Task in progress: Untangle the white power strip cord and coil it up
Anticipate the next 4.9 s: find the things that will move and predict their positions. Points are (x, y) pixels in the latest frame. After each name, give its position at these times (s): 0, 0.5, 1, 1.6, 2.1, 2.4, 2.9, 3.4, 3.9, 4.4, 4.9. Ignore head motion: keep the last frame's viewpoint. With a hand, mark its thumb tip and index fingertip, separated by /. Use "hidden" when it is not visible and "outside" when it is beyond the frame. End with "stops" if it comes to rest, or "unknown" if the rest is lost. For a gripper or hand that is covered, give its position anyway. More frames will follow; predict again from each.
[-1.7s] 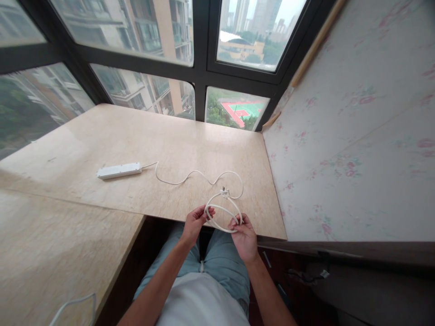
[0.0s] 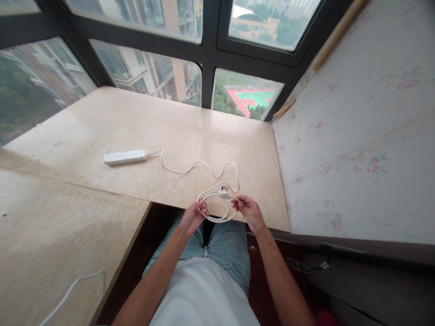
white power strip with cord: (216, 203) (214, 208) (213, 205) (210, 195) (213, 198) (212, 198) (217, 195) (221, 196) (233, 216) (233, 216) (226, 208)
left hand: (204, 202)/(205, 199) (200, 197)/(205, 205) (200, 201)/(210, 203) (199, 201)/(202, 195) (206, 208)/(210, 204) (209, 210)/(210, 205) (220, 211)/(219, 202) (206, 189)/(216, 191) (222, 190)/(228, 194) (234, 205)/(233, 205) (220, 191)/(221, 195)
right hand: (238, 201)/(235, 198) (223, 202)/(216, 201) (218, 197)/(214, 193) (218, 203)/(215, 199) (224, 199)/(221, 198) (224, 203)/(220, 196) (226, 199)/(225, 198) (231, 192)/(227, 191) (238, 205)/(233, 209) (224, 200)/(231, 205) (236, 172)/(229, 182)

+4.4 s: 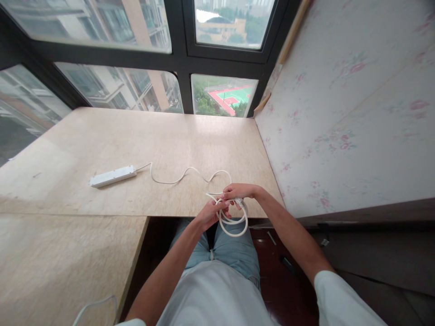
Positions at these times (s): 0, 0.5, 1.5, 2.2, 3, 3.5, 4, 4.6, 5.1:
white power strip with cord: (231, 214) (223, 207) (223, 203) (226, 206) (226, 210) (218, 212) (213, 210) (204, 201) (209, 209)
left hand: (230, 203)/(229, 203) (215, 192)/(216, 196) (210, 195)/(216, 195) (201, 198)/(204, 199) (217, 199)/(219, 199) (194, 198)/(210, 210) (205, 201)/(205, 210) (192, 199)/(193, 206) (195, 204)/(194, 213)
right hand: (219, 200)/(228, 204) (227, 171)/(223, 182) (231, 189)/(230, 187) (227, 186)/(223, 188) (214, 199)/(210, 201) (204, 209)/(201, 211) (203, 207)/(203, 206) (218, 193)/(212, 192) (214, 195)/(209, 192)

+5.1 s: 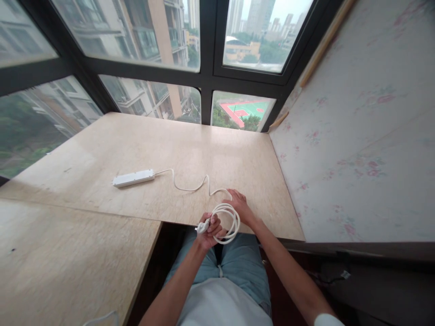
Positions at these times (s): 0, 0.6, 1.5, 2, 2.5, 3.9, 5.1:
white power strip with cord: (224, 221) (202, 222) (185, 195) (194, 193) (208, 205) (217, 193) (223, 204)
left hand: (212, 214)/(210, 224) (193, 215)/(187, 225) (170, 192)/(170, 204) (180, 189)/(182, 202) (188, 195)/(190, 216) (207, 191)/(214, 199) (222, 193)/(224, 198)
right hand: (228, 207)/(223, 203) (232, 202)/(236, 200) (237, 177)/(237, 185) (228, 205)/(227, 201) (218, 205)/(213, 207) (231, 188)/(225, 189) (233, 194)/(228, 196)

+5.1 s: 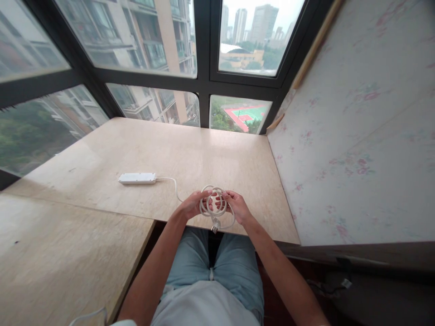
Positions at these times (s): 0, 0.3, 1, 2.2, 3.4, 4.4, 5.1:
white power strip with cord: (213, 203) (214, 203) (206, 205) (187, 192) (176, 179) (176, 185) (189, 191)
left hand: (211, 192)/(214, 197) (199, 180)/(213, 196) (197, 187)/(197, 198) (173, 179)/(171, 191) (157, 164)/(153, 175) (161, 180)/(163, 189) (176, 190)/(180, 196)
right hand: (222, 193)/(219, 195) (224, 194)/(221, 196) (234, 202)/(220, 205) (218, 202)/(209, 205) (217, 176)/(212, 176) (204, 199)/(201, 195) (212, 185)/(206, 186)

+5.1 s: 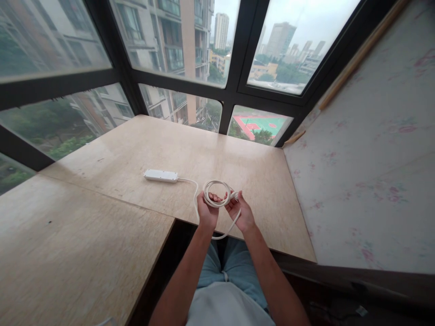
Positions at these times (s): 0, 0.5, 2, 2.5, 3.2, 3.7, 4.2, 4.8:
white power strip with cord: (217, 194) (227, 203) (241, 212) (241, 212) (239, 211) stops
left hand: (204, 192)/(210, 198) (212, 201)/(220, 200) (230, 205)/(232, 208) (227, 205)/(230, 208) (222, 202)/(228, 210) (230, 204)/(231, 206) (230, 205)/(226, 210) (224, 200)/(229, 207)
right hand: (239, 191)/(232, 191) (248, 197)/(240, 201) (260, 200)/(253, 205) (262, 203)/(254, 203) (255, 203)/(249, 203) (250, 205)/(246, 206) stops

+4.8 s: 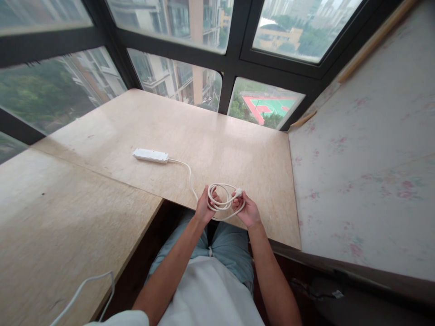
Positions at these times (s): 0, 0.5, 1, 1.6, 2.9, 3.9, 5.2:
white power strip with cord: (222, 197) (222, 199) (224, 199) (219, 192) (233, 200) (234, 207) (216, 203)
left hand: (209, 184)/(215, 191) (213, 189)/(217, 191) (213, 189)/(214, 198) (205, 184)/(207, 196) (226, 193)/(228, 195) (204, 189)/(201, 186) (200, 203)/(215, 202)
right hand: (240, 191)/(237, 191) (242, 192)/(238, 196) (241, 192)/(239, 198) (238, 196)/(234, 190) (239, 197)/(238, 195) (243, 195)/(239, 198) (209, 213)/(208, 203)

